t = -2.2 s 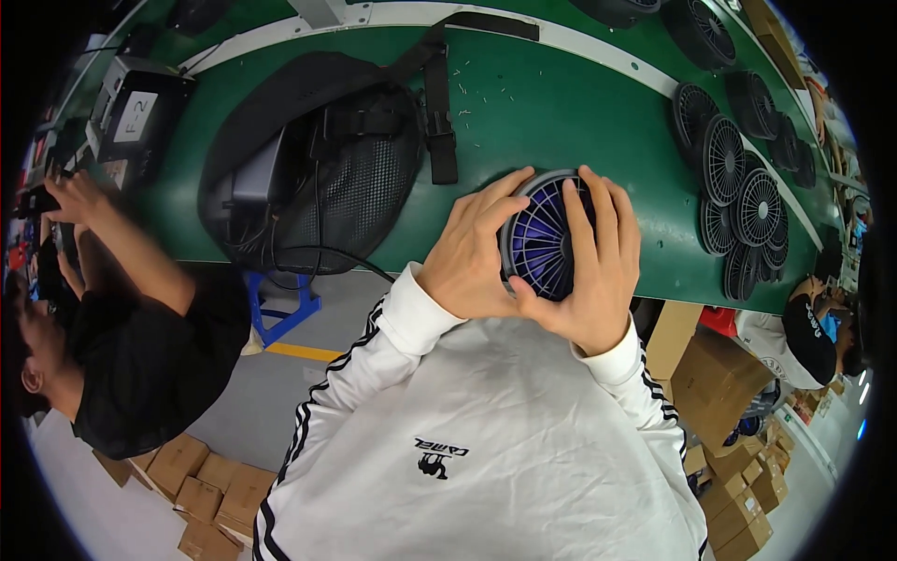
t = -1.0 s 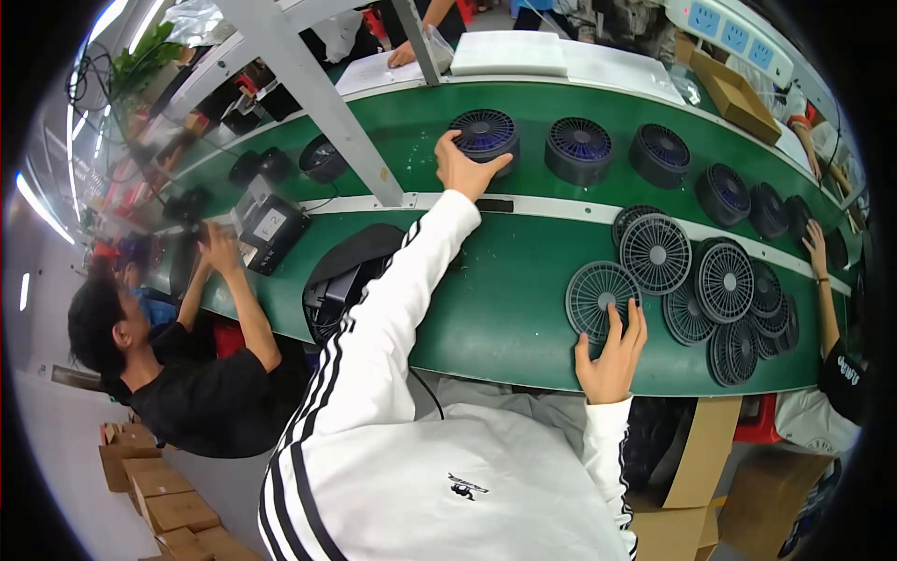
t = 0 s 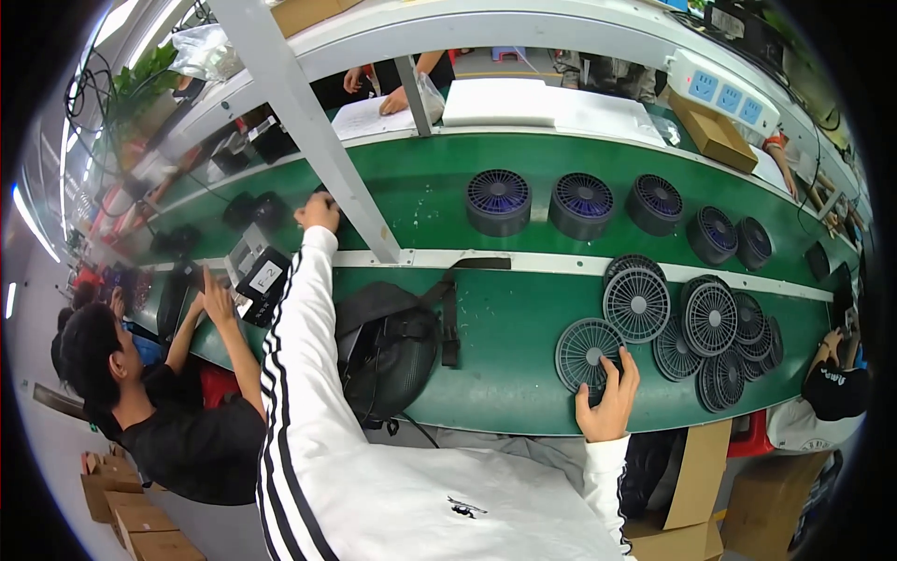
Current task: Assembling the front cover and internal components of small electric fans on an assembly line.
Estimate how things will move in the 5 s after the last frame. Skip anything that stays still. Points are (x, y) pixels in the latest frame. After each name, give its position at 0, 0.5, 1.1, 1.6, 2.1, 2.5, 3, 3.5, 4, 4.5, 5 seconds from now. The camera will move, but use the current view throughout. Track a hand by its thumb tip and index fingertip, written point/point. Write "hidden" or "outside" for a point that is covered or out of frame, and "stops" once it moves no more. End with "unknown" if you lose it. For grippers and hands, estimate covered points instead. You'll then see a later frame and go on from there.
small gray fan with purple blades: (322, 205) (320, 320) (509, 376) (509, 374) (511, 374) (513, 375) (517, 377) (529, 384) (537, 385) (547, 379) (519, 392)
round gray fan grille: (591, 356) (576, 359) (600, 385) (593, 384) (601, 390) (606, 385) (607, 389) (612, 381) (621, 374) (545, 373) (513, 387)
left hand: (332, 204)/(325, 195) (267, 349)/(276, 320) (447, 372)/(460, 352) (460, 402)/(461, 354) (472, 400)/(464, 354) (473, 414)/(469, 353) (478, 417)/(479, 375) (519, 442)/(513, 411) (528, 434)/(496, 360) (551, 426)/(518, 366) (539, 437)/(513, 359)
right hand: (589, 385)/(606, 356) (588, 390)/(590, 359) (588, 417)/(612, 375) (605, 418)/(613, 374) (608, 427)/(613, 382) (610, 420)/(604, 378) (602, 426)/(605, 386) (597, 417)/(620, 358) (599, 401)/(640, 344) (526, 394)/(571, 342) (519, 435)/(528, 367)

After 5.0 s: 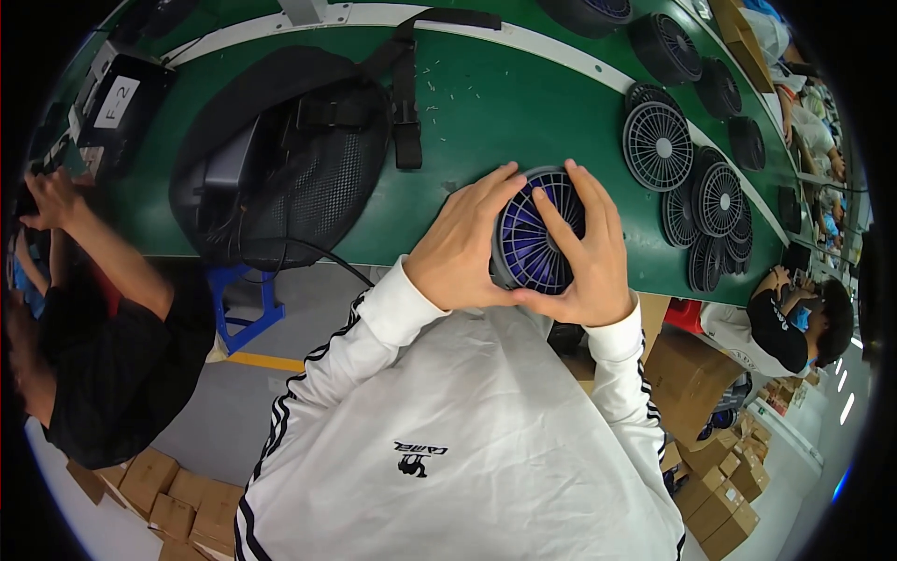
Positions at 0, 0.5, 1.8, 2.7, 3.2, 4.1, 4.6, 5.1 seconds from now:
small gray fan with purple blades: (540, 234) (540, 226) outside stops
small gray fan with purple blades: hidden hidden outside (186, 21) (248, 156) (504, 232) (538, 228) (569, 233)
round gray fan grille: (545, 231) (546, 222) outside stops
round gray fan grille: (659, 146) (659, 146) (597, 193) (597, 218) (575, 219) (595, 228) (626, 222) (624, 231)
left hand: (525, 285)/(514, 175) (520, 287)/(510, 177) outside outside (183, 198)/(175, 161) (439, 266)/(429, 183) (510, 302)/(487, 216) (520, 289)/(530, 271)
right hand: (509, 286)/(534, 191) (498, 272)/(537, 189) (578, 217)/(619, 189) (574, 237)/(619, 210) (551, 268)/(581, 211) (567, 267)/(608, 197) (584, 241)/(652, 200) (581, 249)/(654, 211)

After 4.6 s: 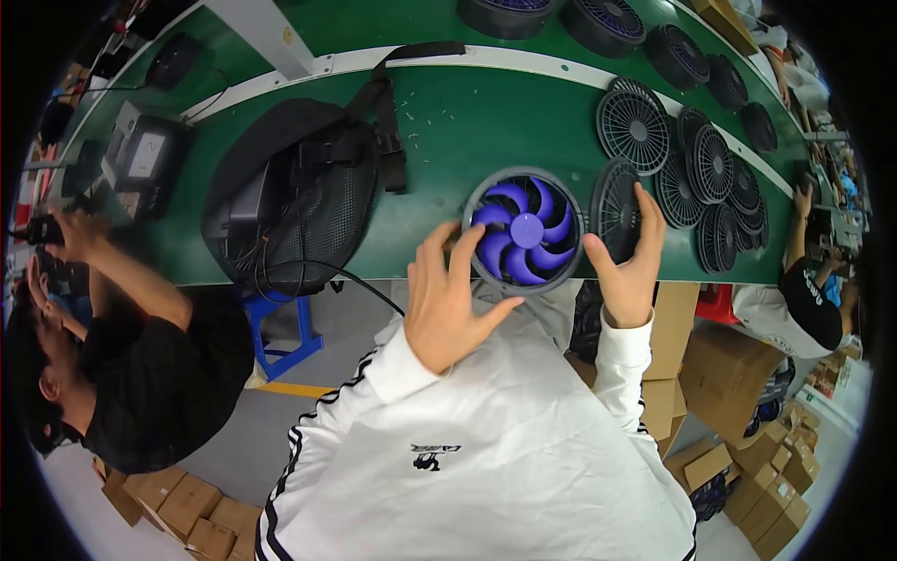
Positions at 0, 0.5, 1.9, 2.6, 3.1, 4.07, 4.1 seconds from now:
small gray fan with purple blades: (524, 230) (556, 230) (551, 237) (540, 237) (563, 235) outside outside
round gray fan grille: (617, 212) (615, 220) (556, 236) (544, 240) (560, 236) outside outside
round gray fan grille: (634, 130) (634, 130) (634, 130) (634, 130) (631, 130) (584, 185) (585, 186)
left hand: (513, 305)/(475, 226) (520, 292)/(524, 272) (539, 298)/(525, 190) (540, 305)/(517, 199) (534, 302)/(527, 203) (437, 54)/(415, 19) (421, 46)/(400, 16)
right hand: (578, 238)/(640, 185) (576, 245)/(643, 195) (518, 278)/(569, 198) (514, 282)/(556, 199) (610, 151)/(648, 120) (573, 193)/(605, 163) (574, 195)/(606, 165)

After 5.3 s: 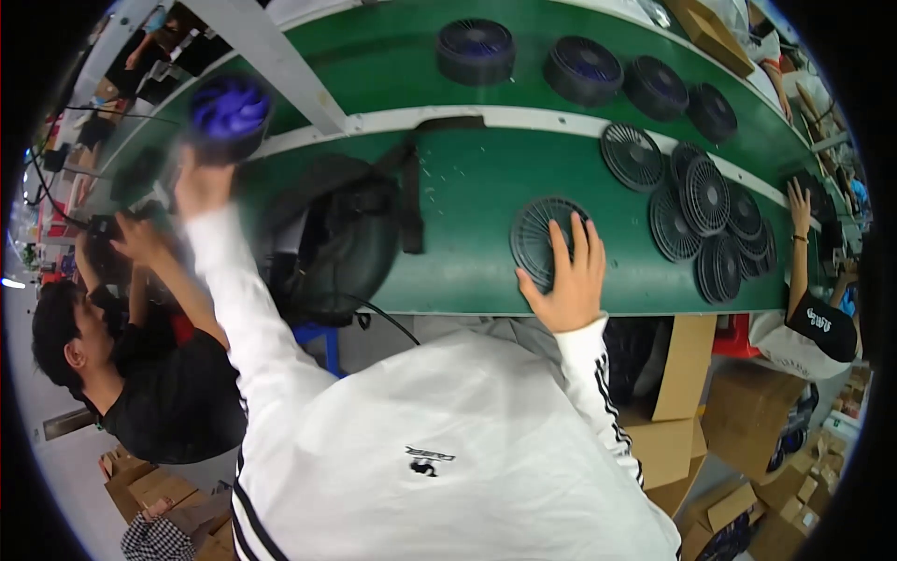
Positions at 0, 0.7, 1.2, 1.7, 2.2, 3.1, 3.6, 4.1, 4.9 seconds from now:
small gray fan with purple blades: (228, 116) (514, 260) (514, 269) (523, 248) (523, 248) (518, 254) (515, 255) (524, 249) (466, 52)
round gray fan grille: (551, 243) (597, 265) (596, 247) (602, 245) (609, 244) (518, 251) (515, 252) (527, 248) (468, 45)
round gray fan grille: (631, 157) (631, 157) (631, 157) (631, 157) (631, 157) (631, 157) (631, 157) (604, 178) (592, 212)
left hand: (188, 143)/(203, 125) (458, 282)/(458, 233) (455, 301)/(473, 255) (509, 306)/(499, 279) (496, 287)/(466, 225) (531, 313)/(487, 212) (529, 315)/(493, 221) (512, 313)/(489, 227) (473, 111)/(455, 84)
right hand: (528, 271)/(555, 222) (574, 298)/(600, 244) (578, 276)/(607, 217) unknown

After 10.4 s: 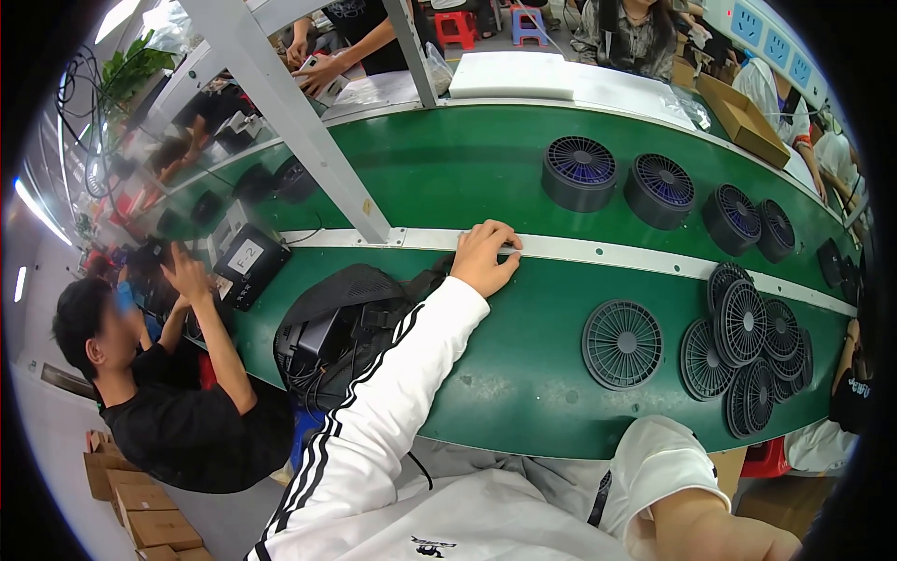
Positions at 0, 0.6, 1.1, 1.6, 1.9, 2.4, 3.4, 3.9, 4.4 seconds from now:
left hand: (514, 258)/(515, 248) (510, 257)/(511, 247) (510, 259)/(512, 248) (519, 256)/(519, 247) (493, 252)/(495, 243) (493, 252)/(494, 243) (514, 257)/(516, 247) stops

